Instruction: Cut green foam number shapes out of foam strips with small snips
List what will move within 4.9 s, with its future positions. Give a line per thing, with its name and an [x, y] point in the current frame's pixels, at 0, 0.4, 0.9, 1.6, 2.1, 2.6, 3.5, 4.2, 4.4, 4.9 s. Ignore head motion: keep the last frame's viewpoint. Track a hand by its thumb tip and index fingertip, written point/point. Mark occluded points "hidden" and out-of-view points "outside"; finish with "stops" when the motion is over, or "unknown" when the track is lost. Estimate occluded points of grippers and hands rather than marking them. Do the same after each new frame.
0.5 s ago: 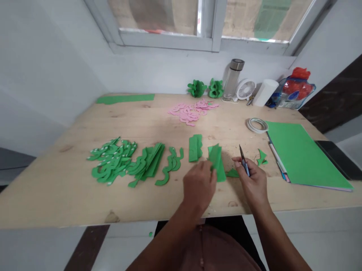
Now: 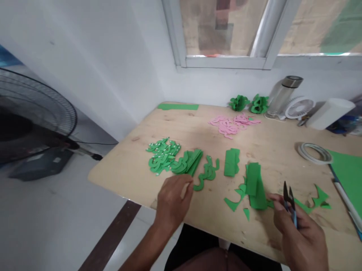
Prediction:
small blue-handled snips: [290, 205] [271, 205] [265, 205] [269, 210] [285, 213] [293, 212] [258, 174] [295, 168] [317, 172] [351, 180]
green foam strip: [252, 178] [252, 178] [252, 178] [252, 178] [252, 178] [252, 178] [252, 182] [285, 177] [300, 181] [325, 189]
wide green foam strip: [258, 194] [258, 194] [258, 194] [258, 194] [258, 194] [258, 194] [256, 193] [286, 189] hidden hidden
left hand: [190, 182]/[195, 182] [174, 174]/[178, 169] [179, 175]/[182, 173] [169, 187]/[172, 188] [222, 212]/[229, 217] [226, 206]/[231, 207] [248, 219]/[248, 195] [257, 215]/[254, 190] [281, 216]/[275, 192] [238, 197]/[239, 192]
right hand: [274, 203]/[270, 197] [255, 209]/[252, 203] [250, 206]/[247, 202] [254, 210]/[249, 206] [272, 214]/[262, 209] [280, 210]/[269, 208] [253, 177]/[256, 181] [282, 170]/[293, 181] [299, 175]/[313, 187] [325, 184]/[344, 201]

